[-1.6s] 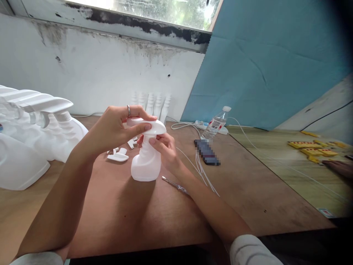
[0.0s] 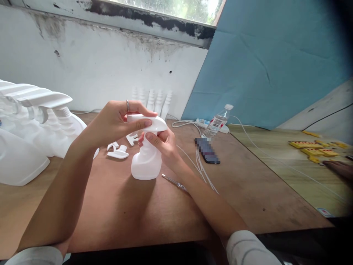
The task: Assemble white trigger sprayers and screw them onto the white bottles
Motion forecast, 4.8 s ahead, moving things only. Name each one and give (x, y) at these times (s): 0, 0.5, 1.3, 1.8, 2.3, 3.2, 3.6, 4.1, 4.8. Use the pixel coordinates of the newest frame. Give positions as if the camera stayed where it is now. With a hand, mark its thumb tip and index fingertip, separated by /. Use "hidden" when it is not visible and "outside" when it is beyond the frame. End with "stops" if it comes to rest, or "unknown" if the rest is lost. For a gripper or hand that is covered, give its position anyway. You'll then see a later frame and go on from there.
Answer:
white spray bottle with trigger head: (147, 156) (153, 158) (139, 170) (92, 167) (33, 164) stops
white trigger sprayer head: (118, 154) (118, 154) (118, 154) (118, 154) (118, 154) (136, 164) (135, 163) (133, 166) (146, 173)
white trigger sprayer head: (113, 146) (113, 146) (113, 146) (113, 146) (113, 146) (138, 148) (136, 146) stops
small white ring gasket: hidden hidden hidden hidden hidden hidden hidden (163, 159) (150, 169)
left hand: (154, 123)/(154, 118) (141, 106)/(143, 101) (131, 189)/(127, 169) unknown
right hand: (147, 134)/(147, 130) (141, 138)/(148, 139) (125, 162)/(129, 151) (160, 151)/(159, 150) (172, 154)/(168, 152) (167, 157)/(165, 157) (167, 157)/(163, 155) (165, 158)/(162, 160) (156, 171)/(152, 171)

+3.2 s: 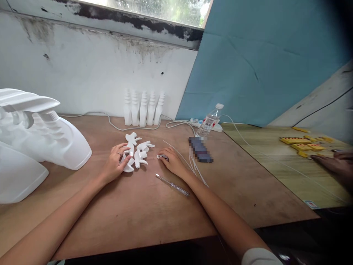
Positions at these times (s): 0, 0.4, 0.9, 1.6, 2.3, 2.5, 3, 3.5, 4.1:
white trigger sprayer head: (127, 166) (125, 165) (124, 167) (136, 174) (138, 179) (138, 180) (140, 176) stops
thin translucent dip tube: (184, 159) (184, 159) (184, 159) (184, 159) (184, 159) (184, 159) (184, 159) (179, 154) (175, 138)
small white ring gasket: hidden hidden (156, 160) (142, 170) hidden hidden hidden hidden hidden
left hand: (130, 157)/(131, 150) (131, 164)/(130, 154) (130, 165)/(130, 159) (143, 179)/(137, 170) (136, 180)/(141, 179) (136, 180)/(141, 179) (138, 181)/(139, 175) (138, 182)/(141, 172) (139, 182)/(142, 172)
right hand: (160, 157)/(158, 157) (160, 158)/(156, 156) (158, 159)/(155, 160) (148, 171)/(143, 172) (143, 180)/(141, 179) (144, 180)/(140, 181) (151, 169)/(145, 169) (181, 155)/(181, 156) (165, 149)/(165, 148)

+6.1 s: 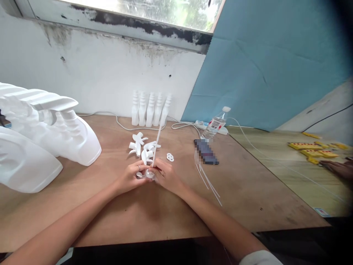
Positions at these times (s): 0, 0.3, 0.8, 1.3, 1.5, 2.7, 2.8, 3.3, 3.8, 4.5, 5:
white trigger sprayer head: (147, 174) (148, 170) (175, 159) (181, 154) (223, 125) (186, 108) (181, 109) (163, 124) (159, 124) (155, 127) (155, 128)
white plastic bottle: (135, 109) (135, 109) (135, 109) (135, 110) (135, 111) (158, 151) (157, 154) (156, 160) (154, 159) stops
thin translucent dip tube: (157, 143) (140, 131) (182, 136) (187, 133) (183, 127) hidden hidden hidden hidden hidden hidden
left hand: (150, 179)/(152, 171) (151, 166)/(147, 154) (150, 121)/(147, 118) unknown
right hand: (151, 169)/(151, 173) (162, 169)/(153, 159) (178, 159)/(173, 152) (184, 156)/(180, 148) (208, 133)/(220, 125) (182, 120)/(178, 114) (177, 120)/(170, 116) (163, 133)/(159, 131) (159, 137)/(153, 135) (152, 140)/(152, 132) (153, 141)/(152, 131)

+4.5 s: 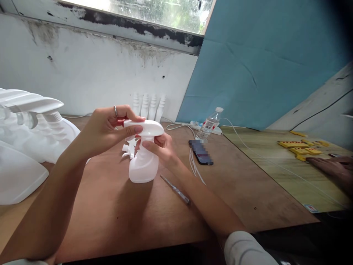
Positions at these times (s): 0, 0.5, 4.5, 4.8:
white trigger sprayer head: (146, 129) (145, 130) outside outside
white plastic bottle: (143, 163) (143, 164) (5, 173) (5, 173)
left hand: (142, 129)/(143, 124) (140, 130)/(142, 127) (78, 177)/(65, 160) (130, 152)/(124, 147)
right hand: (142, 143)/(143, 134) (143, 144)/(142, 134) (169, 160)/(164, 157) (168, 160)/(163, 159)

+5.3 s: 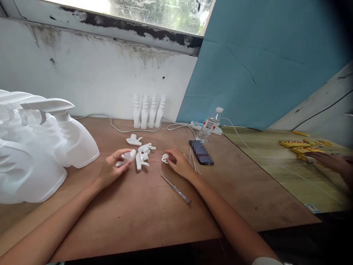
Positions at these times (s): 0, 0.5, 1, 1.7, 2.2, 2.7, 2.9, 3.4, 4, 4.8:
white trigger sprayer head: (128, 157) (141, 177) (141, 180) (140, 180) (142, 179) stops
thin translucent dip tube: hidden (189, 172) (189, 172) (189, 172) (190, 173) (191, 173) (192, 173) (176, 152) (178, 147) (163, 161)
small white ring gasket: (165, 158) (147, 173) hidden hidden hidden hidden hidden hidden hidden hidden
left hand: (130, 161)/(130, 152) (141, 185)/(147, 166) (141, 185)/(145, 177) (142, 184)/(143, 182) (141, 185)/(148, 177) (141, 185)/(146, 175) (141, 185)/(147, 176) (141, 186)/(146, 173) (141, 186)/(150, 173) (142, 185)/(148, 176)
right hand: (167, 159)/(164, 154) (151, 178)/(147, 168) (149, 181)/(147, 177) (148, 180)/(143, 176) (166, 161)/(163, 161) (181, 165)/(187, 166) (183, 165)/(185, 167) (180, 147)/(181, 143) (154, 165)/(151, 167) (145, 173)/(146, 178)

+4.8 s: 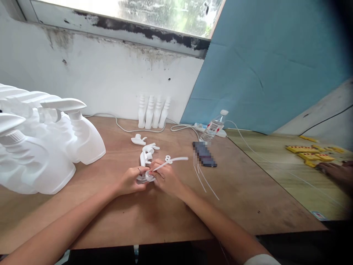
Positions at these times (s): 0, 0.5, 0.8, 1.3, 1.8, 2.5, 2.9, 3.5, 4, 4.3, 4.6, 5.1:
white trigger sprayer head: (147, 177) (158, 166) (174, 150) (179, 146) (231, 131) (213, 125) (168, 124) (156, 131) (155, 132) stops
white plastic bottle: (141, 113) (141, 113) (141, 113) (141, 112) (139, 133) (154, 150) (155, 162) (154, 169) (155, 167) (154, 168) stops
thin translucent dip tube: (168, 161) (172, 220) (177, 207) (173, 192) (195, 134) (190, 140) hidden hidden hidden hidden hidden hidden
left hand: (146, 183)/(152, 175) (152, 168)/(164, 167) (147, 139)/(157, 131) (142, 118)/(137, 118) (127, 143)/(126, 134) (136, 159)/(140, 147) (142, 170)/(143, 159) (155, 130)/(155, 121) (154, 134)/(153, 129) (153, 134)/(151, 129) stops
right hand: (150, 172)/(151, 177) (165, 159)/(156, 168) (177, 149)/(171, 151) (181, 148)/(177, 149) (237, 135)/(230, 130) (211, 135)/(207, 127) (169, 137)/(166, 127) (152, 145)/(151, 136) (152, 146)/(154, 133) (151, 147)/(152, 133) (154, 146)/(151, 135) (155, 147)/(148, 142)

